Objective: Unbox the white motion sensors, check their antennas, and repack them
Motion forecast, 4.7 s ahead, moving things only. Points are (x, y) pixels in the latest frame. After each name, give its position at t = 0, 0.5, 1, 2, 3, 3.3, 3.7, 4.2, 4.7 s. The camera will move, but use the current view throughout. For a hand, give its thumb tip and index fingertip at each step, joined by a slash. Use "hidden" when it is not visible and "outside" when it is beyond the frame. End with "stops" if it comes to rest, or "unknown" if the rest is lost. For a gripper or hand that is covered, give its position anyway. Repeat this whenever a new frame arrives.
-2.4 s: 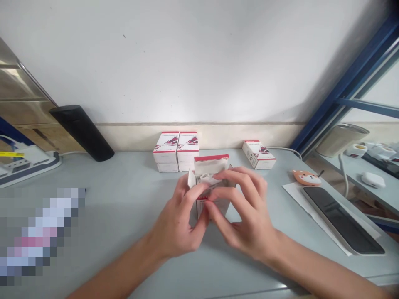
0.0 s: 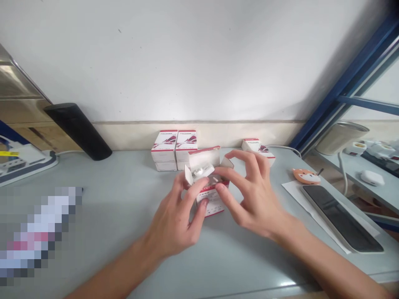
small white plastic bracket: (203, 173) (204, 176) (205, 179) (210, 180) (211, 179) (210, 176) hidden hidden hidden
left hand: (199, 201)/(209, 181) (198, 201)/(211, 174) (199, 204)/(211, 185) (201, 200)/(206, 178) (202, 204)/(211, 186) (197, 198)/(203, 175) (201, 201)/(201, 178) (202, 201)/(201, 180) (201, 200)/(209, 183)
right hand: (220, 186)/(215, 177) (238, 174)/(233, 172) (232, 174)/(228, 175) (227, 179)/(227, 180) (228, 190)/(225, 193) (226, 179)/(227, 159) (223, 181)/(218, 173) (225, 181)/(225, 182) (223, 187)/(233, 191)

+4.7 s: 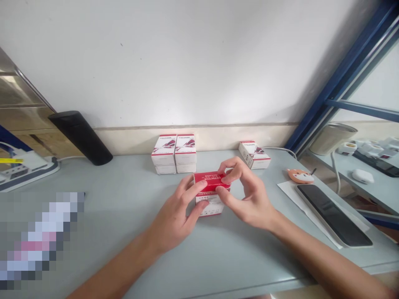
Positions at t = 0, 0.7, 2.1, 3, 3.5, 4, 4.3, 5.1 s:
white and red detector box: (209, 193) (197, 172) (163, 138) stops
white and red detector box: (254, 154) (254, 154) (225, 152) (218, 198) (205, 199) (193, 196) (196, 194) (189, 181)
white motion sensor with antenna: hidden hidden hidden hidden hidden (199, 194) (201, 193) (226, 171)
clear plastic bag: hidden hidden hidden hidden hidden (199, 193) (203, 191) (229, 168)
left hand: (200, 201)/(207, 184) (172, 170)/(172, 164) (192, 182)/(190, 169) (212, 216)/(200, 178) (206, 211)/(207, 200) (201, 205)/(181, 215) (192, 200)/(187, 219) (190, 187)/(186, 190)
right hand: (220, 187)/(229, 190) (205, 202)/(211, 162) (239, 147)/(223, 150) (233, 162)/(229, 178) (228, 174)/(216, 169) (219, 192)/(220, 193) (212, 186)/(208, 180) (240, 162)/(237, 157)

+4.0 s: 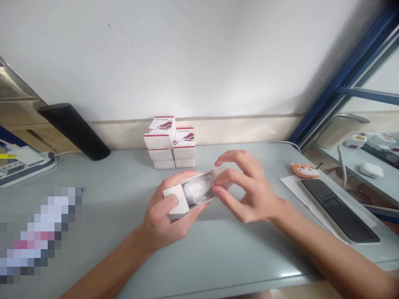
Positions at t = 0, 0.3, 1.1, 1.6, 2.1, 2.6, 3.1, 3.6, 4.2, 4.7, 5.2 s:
white and red detector box: (190, 194) (193, 191) (186, 177) (188, 182) (190, 188) (202, 175) (209, 171) (201, 166) stops
white motion sensor with antenna: (197, 190) (200, 189) (227, 165) (230, 153) (237, 149) (242, 148) (250, 141) (226, 158) (216, 180) (203, 191) (207, 195)
clear plastic bag: (198, 189) (202, 187) (233, 163) (235, 152) (241, 147) (252, 147) (265, 139) (245, 153) (239, 155) (245, 148) (235, 146)
left hand: (199, 201)/(178, 212) (190, 196)/(185, 216) (188, 182)/(184, 186) unknown
right hand: (219, 188)/(220, 189) (211, 182)/(207, 175) (241, 156)/(238, 152) (243, 156)/(236, 148) (246, 152)/(242, 147) (249, 147)/(252, 145) (257, 141)/(262, 142) (244, 141)/(241, 147) (248, 138)/(243, 140) (256, 147)/(263, 146) (251, 147)/(250, 141)

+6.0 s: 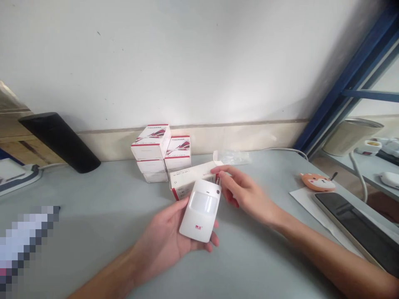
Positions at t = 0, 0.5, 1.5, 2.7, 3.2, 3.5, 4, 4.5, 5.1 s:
white and red detector box: (192, 179) (192, 179) (192, 179) (192, 179) (197, 174) (179, 181) (158, 194) stops
white motion sensor with antenna: (201, 211) (203, 211) (203, 226) (195, 224) (187, 208) (185, 207) (195, 209) (180, 199) (185, 206)
clear plastic bag: (234, 158) (234, 158) (234, 158) (234, 158) (234, 158) (234, 158) (234, 158) (236, 160) (222, 172)
left hand: (193, 201)/(215, 202) (191, 203)/(210, 192) (192, 213)/(213, 234) (182, 212)/(204, 224) (177, 198)/(197, 209) (174, 200)/(197, 201) (183, 207)/(203, 204) (169, 196)/(188, 194) (176, 200)/(196, 198)
right hand: (219, 172)/(211, 177) (217, 173)/(202, 194) (275, 128)/(265, 144) (224, 173)/(220, 192) (227, 173)/(219, 159) (217, 183)/(211, 169) (231, 175)/(224, 157) (252, 160)/(250, 157) (237, 167)/(235, 161)

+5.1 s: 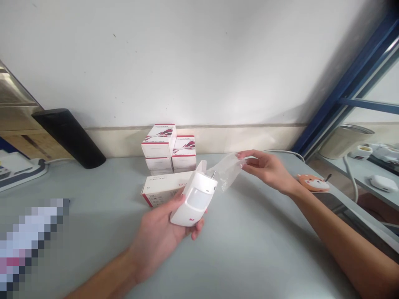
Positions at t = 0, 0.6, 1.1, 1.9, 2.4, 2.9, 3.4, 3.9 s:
white motion sensor with antenna: (194, 199) (198, 205) (209, 198) (209, 196) (200, 201) (203, 201) (179, 185) (199, 184)
clear plastic bag: (226, 170) (219, 181) (213, 182) (208, 193) (201, 198) (204, 200) (187, 188) (201, 184)
left hand: (186, 193)/(203, 193) (186, 198)/(201, 187) (200, 203)/(203, 187) (208, 213)/(205, 197) (205, 209)/(198, 188) (210, 214)/(199, 187) (175, 186)/(182, 168) (194, 200)/(169, 163)
right hand: (241, 166)/(238, 161) (244, 166)/(236, 147) (220, 202)/(207, 186) (218, 219)/(207, 197) (203, 231)/(200, 204) (208, 222)/(209, 213) (219, 194)/(209, 182) (225, 181)/(227, 186)

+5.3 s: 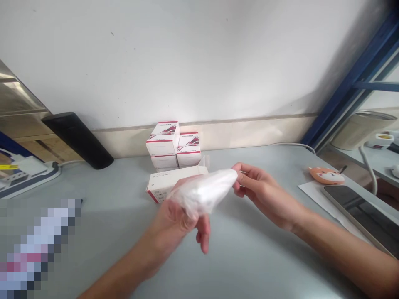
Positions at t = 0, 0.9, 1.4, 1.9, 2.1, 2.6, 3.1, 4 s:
white and red detector box: (175, 182) (175, 182) (181, 181) (193, 190) (193, 187) (206, 190) (215, 201) (202, 189)
white motion sensor with antenna: (206, 190) (200, 217) (234, 164) (232, 165) (229, 167) (206, 179) hidden hidden
clear plastic bag: (203, 193) (199, 215) (234, 163) (232, 164) (229, 165) (206, 176) hidden hidden
right hand: (229, 173)/(237, 185) (215, 227)/(191, 217) (232, 182)/(231, 149) (221, 189)/(241, 149) (220, 198)/(239, 149) (226, 200)/(229, 171) (233, 184)/(236, 175) (217, 216)/(212, 167)

